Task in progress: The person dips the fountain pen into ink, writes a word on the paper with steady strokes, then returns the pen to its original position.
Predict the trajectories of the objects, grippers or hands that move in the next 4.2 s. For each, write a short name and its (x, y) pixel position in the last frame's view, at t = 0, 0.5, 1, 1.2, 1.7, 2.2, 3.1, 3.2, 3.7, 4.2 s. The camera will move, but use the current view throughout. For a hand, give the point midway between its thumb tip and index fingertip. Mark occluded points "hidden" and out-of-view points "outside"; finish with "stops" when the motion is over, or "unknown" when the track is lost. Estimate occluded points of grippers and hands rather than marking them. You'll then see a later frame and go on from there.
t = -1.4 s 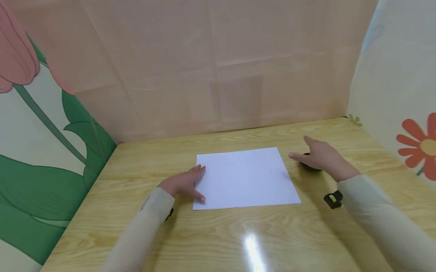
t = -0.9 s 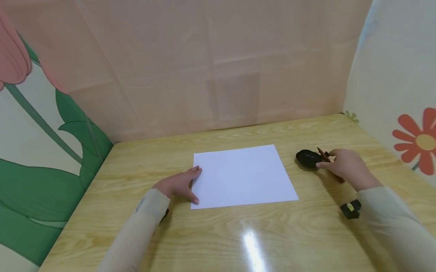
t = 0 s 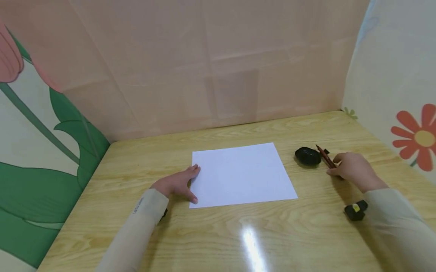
dark red fountain pen: (330, 162) (332, 161) (336, 157) (337, 154) (334, 147) (323, 141) (325, 144) (325, 146) (326, 151) (326, 152)
right hand: (340, 169) (343, 168) (348, 161) (348, 158) (345, 147) (331, 141) (325, 149) (325, 152) (322, 156) (322, 158)

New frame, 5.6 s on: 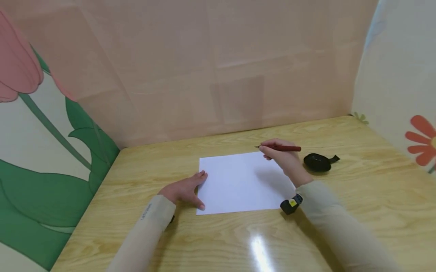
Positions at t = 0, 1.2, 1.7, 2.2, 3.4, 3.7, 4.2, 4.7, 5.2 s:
dark red fountain pen: (279, 148) (230, 156) (229, 158) (228, 158) (231, 158) (233, 158) (238, 158) (243, 158) (249, 156)
right hand: (267, 146) (225, 162) (224, 164) (224, 166) (227, 166) (229, 166) (234, 165) (239, 165) (245, 164)

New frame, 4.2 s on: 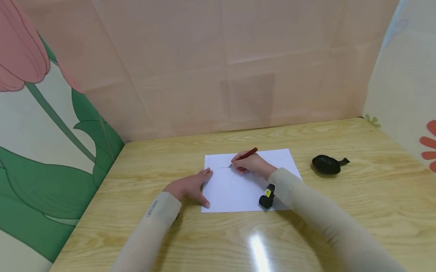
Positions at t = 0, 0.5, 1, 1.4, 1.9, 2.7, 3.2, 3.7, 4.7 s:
dark red fountain pen: (244, 156) (249, 157) (256, 156) (261, 156) (266, 156) (275, 155) (280, 156) (286, 155) (294, 153)
right hand: (240, 164) (245, 164) (251, 163) (256, 163) (262, 164) (270, 163) (275, 162) (279, 162) (289, 161)

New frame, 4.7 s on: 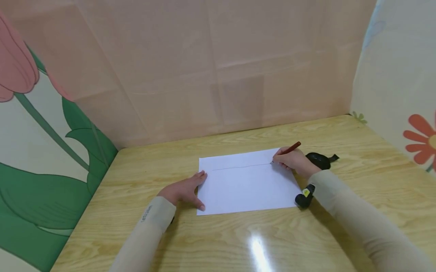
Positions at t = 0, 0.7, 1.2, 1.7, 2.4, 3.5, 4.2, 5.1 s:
dark red fountain pen: (286, 152) (289, 150) (281, 147) (254, 148) (244, 153) (237, 160) (235, 163) (233, 172)
right hand: (282, 160) (287, 158) (278, 152) (254, 154) (248, 161) (245, 164) (244, 169) (242, 178)

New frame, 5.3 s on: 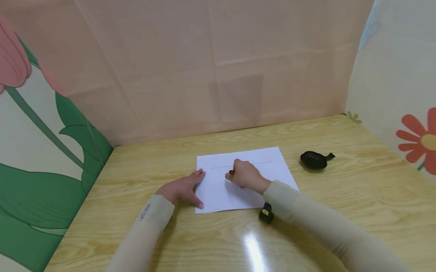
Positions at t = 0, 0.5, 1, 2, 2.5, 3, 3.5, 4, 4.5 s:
dark red fountain pen: (232, 172) (231, 177) (229, 183) (225, 194) (221, 199) (220, 202) (230, 187) (254, 156) (255, 159)
right hand: (239, 177) (237, 181) (235, 185) (231, 195) (227, 200) (225, 203) (229, 191) (247, 157) (251, 161)

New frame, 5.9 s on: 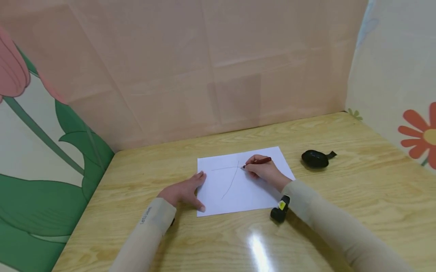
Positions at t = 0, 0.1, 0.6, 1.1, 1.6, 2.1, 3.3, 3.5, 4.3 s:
dark red fountain pen: (257, 162) (257, 163) (260, 165) (263, 167) (267, 170) (270, 172) (281, 177) (283, 178) (290, 181)
right hand: (254, 167) (255, 167) (257, 169) (259, 171) (263, 173) (267, 176) (276, 180) (277, 181) (284, 184)

